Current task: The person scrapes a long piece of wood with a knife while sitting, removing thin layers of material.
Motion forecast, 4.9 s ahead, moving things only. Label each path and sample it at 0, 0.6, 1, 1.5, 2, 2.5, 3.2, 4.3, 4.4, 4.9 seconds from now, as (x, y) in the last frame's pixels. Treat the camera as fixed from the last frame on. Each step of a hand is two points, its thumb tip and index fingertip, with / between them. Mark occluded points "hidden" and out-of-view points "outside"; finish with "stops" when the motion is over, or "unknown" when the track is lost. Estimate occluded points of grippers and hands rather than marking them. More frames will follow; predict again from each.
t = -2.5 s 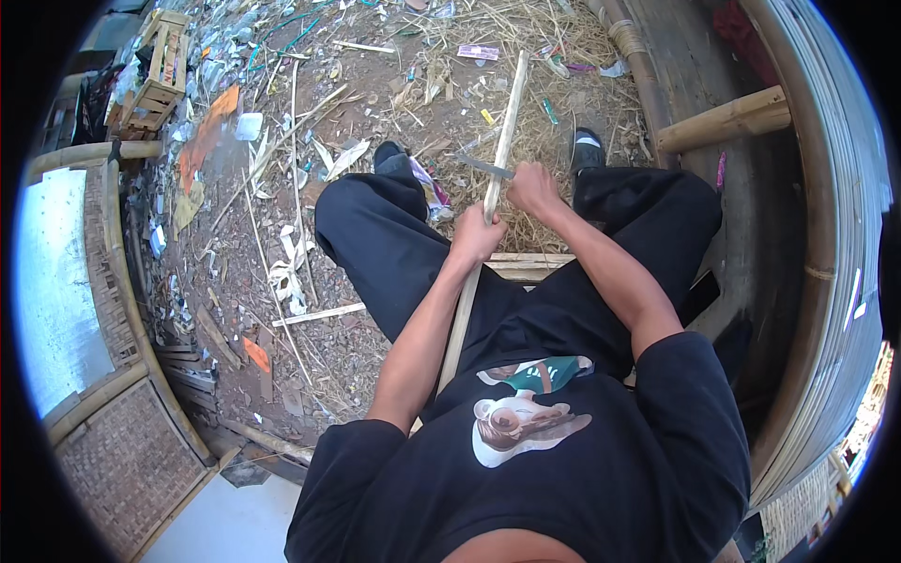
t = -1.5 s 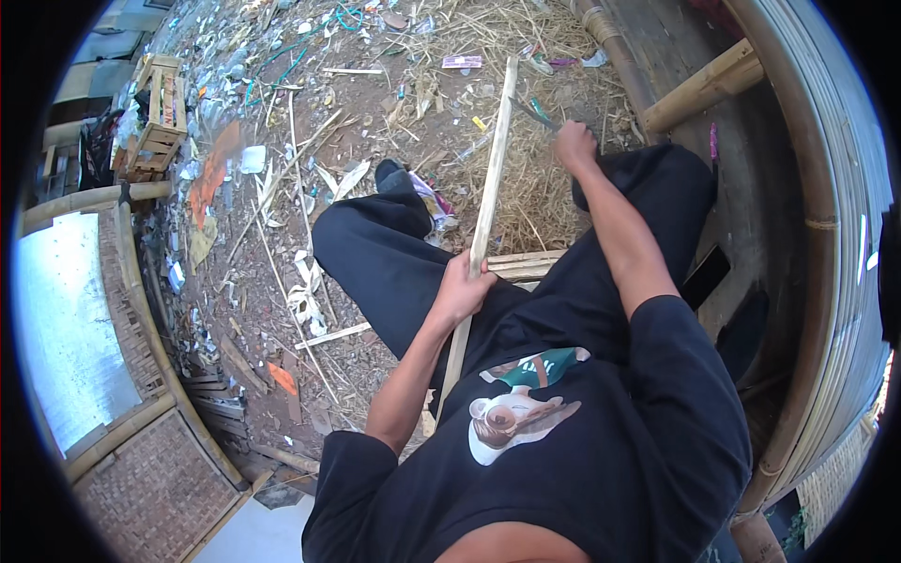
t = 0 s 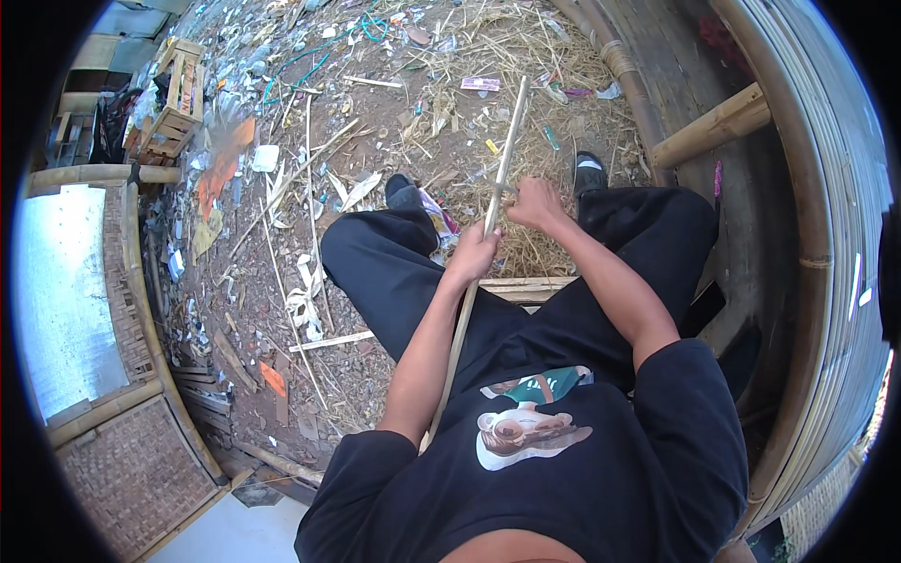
long bamboo strip: (479, 259) (490, 265) (489, 264) (483, 270) (464, 274) (472, 268) stops
knife with black handle: (510, 191) (511, 191) (504, 196) (519, 178) (517, 176) (533, 183) (528, 187) (492, 189) (473, 207) (470, 207)
left hand: (500, 226)/(501, 233) (504, 231)/(496, 237) (506, 231)/(497, 238) (503, 235)/(495, 244) (483, 237)/(488, 248) (494, 227)/(496, 222) (489, 220)/(488, 243) (483, 224)/(488, 241) stops
right hand: (515, 201)/(525, 197) (518, 199)/(523, 198) (521, 203)/(522, 204) (536, 179)/(538, 183) (530, 189)/(531, 184) (528, 185)/(539, 187) (533, 192)/(542, 190) (509, 192)/(525, 191) (498, 209)/(515, 207) (495, 207)/(512, 203)

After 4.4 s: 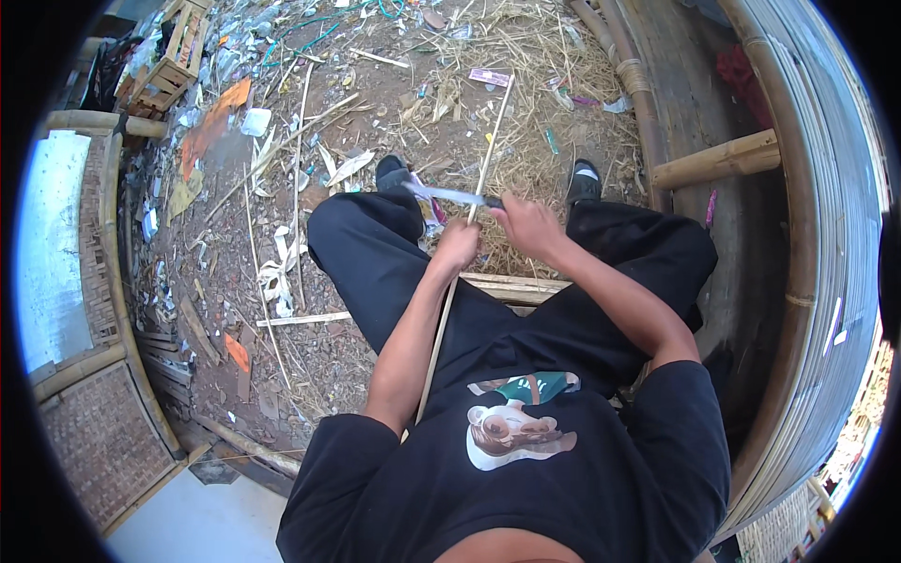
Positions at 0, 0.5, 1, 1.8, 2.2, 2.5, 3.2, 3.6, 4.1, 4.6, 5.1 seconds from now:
knife with black handle: (472, 198) (469, 198) (470, 203) (463, 206) (466, 198) (505, 165) (526, 165) (529, 159) (551, 153) (491, 168) (488, 176)
left hand: (478, 218)/(480, 236) (481, 220)/(480, 235) (485, 222)/(477, 234) (483, 227)/(473, 238) (482, 223)/(470, 234) (476, 229)/(465, 242) (480, 230)/(468, 240) (481, 237)/(469, 249) stops
right hand: (497, 203)/(513, 204) (496, 201)/(511, 199) (496, 208)/(511, 200) (489, 211)/(506, 204) (487, 207)/(507, 203) (519, 183)/(535, 187) (526, 182)/(540, 187) (535, 167)/(549, 178) (553, 155)/(565, 162) (508, 178)/(526, 180) (509, 186)/(525, 186)

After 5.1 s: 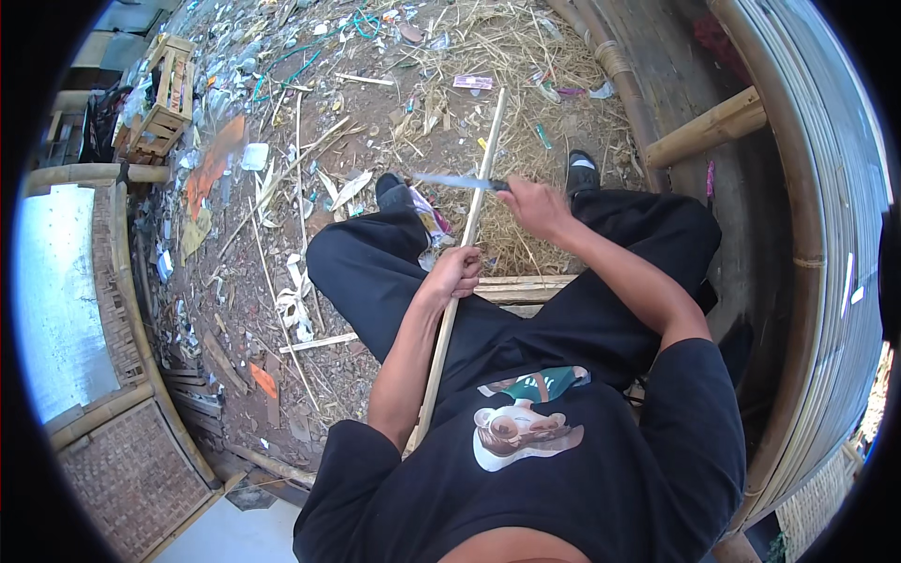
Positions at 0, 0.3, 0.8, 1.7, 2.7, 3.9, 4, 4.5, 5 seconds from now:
long bamboo strip: (459, 272) (457, 272) (460, 269) (480, 272) (463, 255) (462, 263) (464, 260) (480, 247) (481, 275)
knife with black handle: (479, 183) (501, 174) (509, 159) (523, 147) (474, 228) (475, 226) (475, 224) (494, 205) (534, 179)
left hand: (477, 244)/(467, 259) (473, 246)/(463, 259) (477, 251)/(466, 265) (497, 235)/(498, 256) (474, 231)/(478, 240) (472, 235)/(468, 246) (475, 232)/(472, 243) (492, 213)/(484, 223) (501, 237)/(498, 248)
right hand: (500, 190)/(517, 187) (516, 184)/(535, 186) (523, 174)/(538, 181) (504, 169)/(516, 186) (495, 231)/(510, 226) (486, 234)/(493, 212) (495, 233)/(494, 217) (503, 205)/(508, 203) (548, 170)/(551, 174)

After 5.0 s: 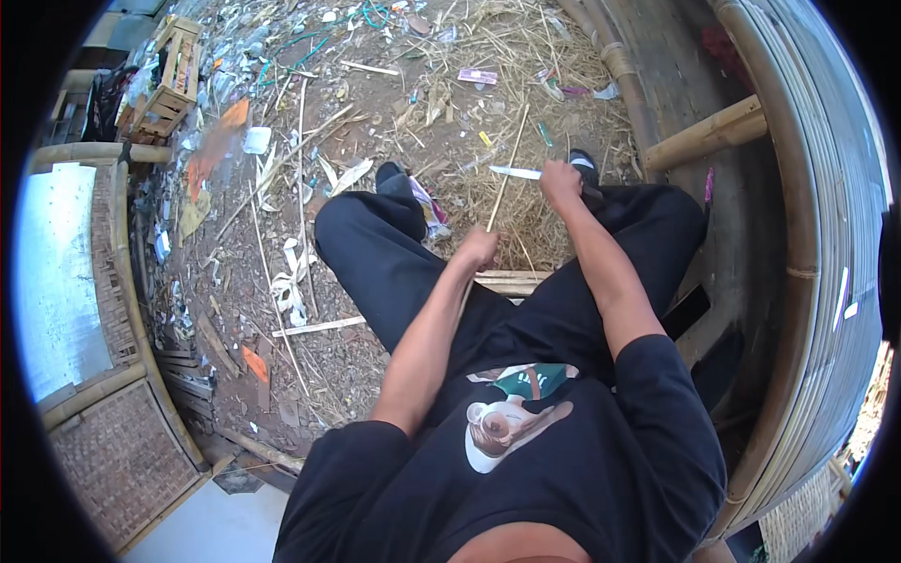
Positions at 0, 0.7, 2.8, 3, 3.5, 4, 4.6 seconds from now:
long bamboo strip: (476, 267) (440, 337) (475, 281) (464, 267) (466, 265) (462, 277) (439, 322)
knife with black handle: (534, 175) (573, 159) (545, 160) (496, 198) (500, 189) (514, 177) (540, 159)
left hand: (497, 230)/(494, 241) (437, 361)/(426, 381) (487, 262)/(477, 268) (481, 233)/(471, 242) (484, 227)/(475, 236) (476, 256)/(466, 261) (437, 342)/(426, 352)
right hand: (548, 167)/(550, 171) (588, 162)/(587, 164) (556, 166)/(556, 166) (516, 208)/(517, 203) (519, 197)/(522, 195) (532, 175)/(534, 175) (558, 161)/(559, 165)

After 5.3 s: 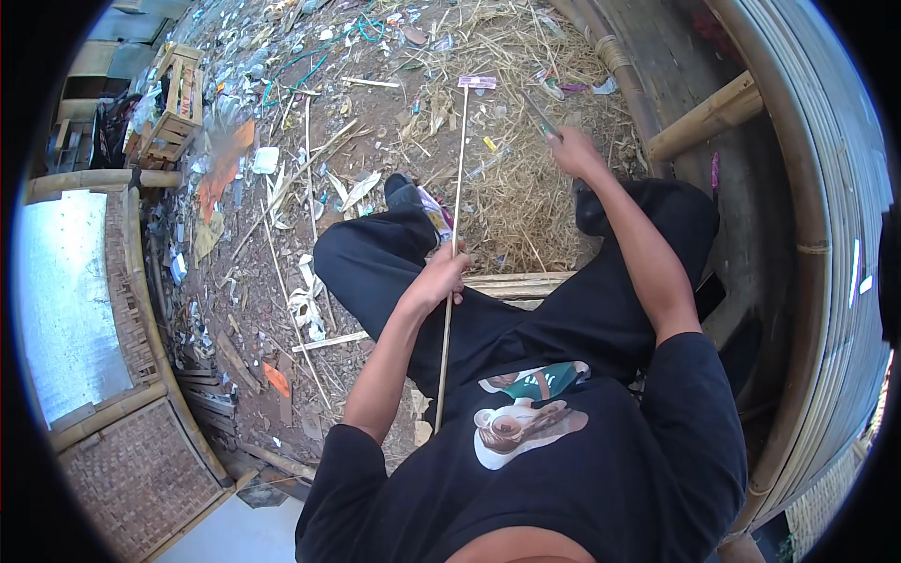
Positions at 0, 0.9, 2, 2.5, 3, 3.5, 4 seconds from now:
long bamboo strip: (453, 267) (382, 226) (401, 123) (412, 102) (401, 115) (392, 124) (385, 131)
knife with black handle: (548, 127) (506, 161) (498, 140) (501, 124) (522, 122) (506, 167) (497, 136)
left hand: (468, 254)/(466, 242) (480, 184)/(474, 186) (423, 99)/(436, 134) (435, 84)/(450, 116) (441, 99)/(451, 129) (436, 104)/(451, 133) (439, 113)/(450, 143)
right hand: (550, 135)/(559, 140) (483, 169)/(488, 172) (488, 148)/(494, 158) (503, 147)/(512, 145) (512, 159)/(517, 155) (507, 183)/(513, 183) (502, 163)/(508, 161)

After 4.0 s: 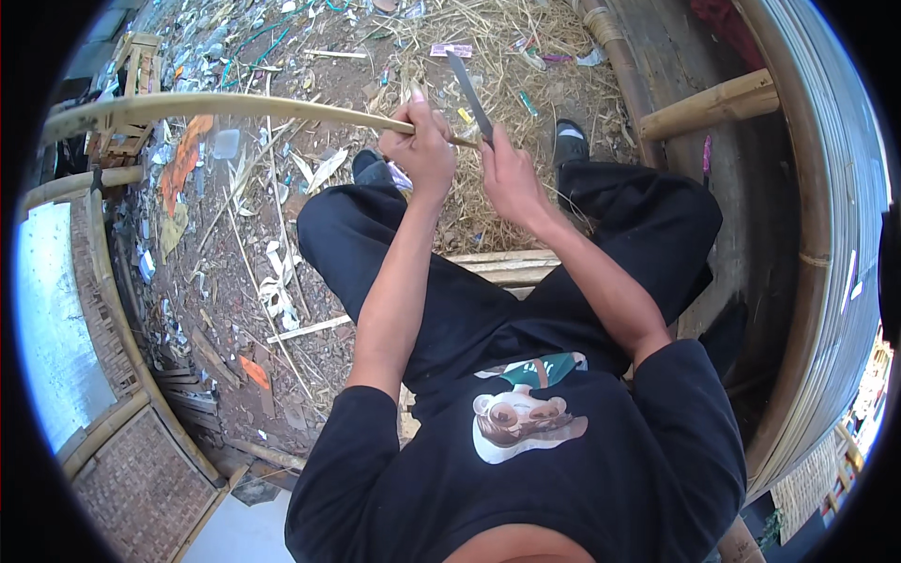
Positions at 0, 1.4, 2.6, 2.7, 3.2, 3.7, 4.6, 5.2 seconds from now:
long bamboo strip: (352, 115) (347, 121) (338, 147) (340, 142) (342, 138) (337, 145) (327, 157) (339, 150)
knife with black handle: (480, 115) (455, 131) (463, 147) (469, 123) (472, 140) (454, 146) (482, 145) (485, 147)
left hand: (415, 92)/(429, 126) (413, 102)/(422, 135) (419, 106)/(424, 140) (420, 107)/(426, 140) (422, 113)/(427, 147) unknown
right hand: (485, 146)/(492, 143) (473, 169)/(480, 160) (475, 170)/(484, 166) (478, 159)/(487, 156) (478, 165)/(487, 155) (481, 173)/(491, 166) (493, 167)/(500, 161) (491, 163)/(497, 153)

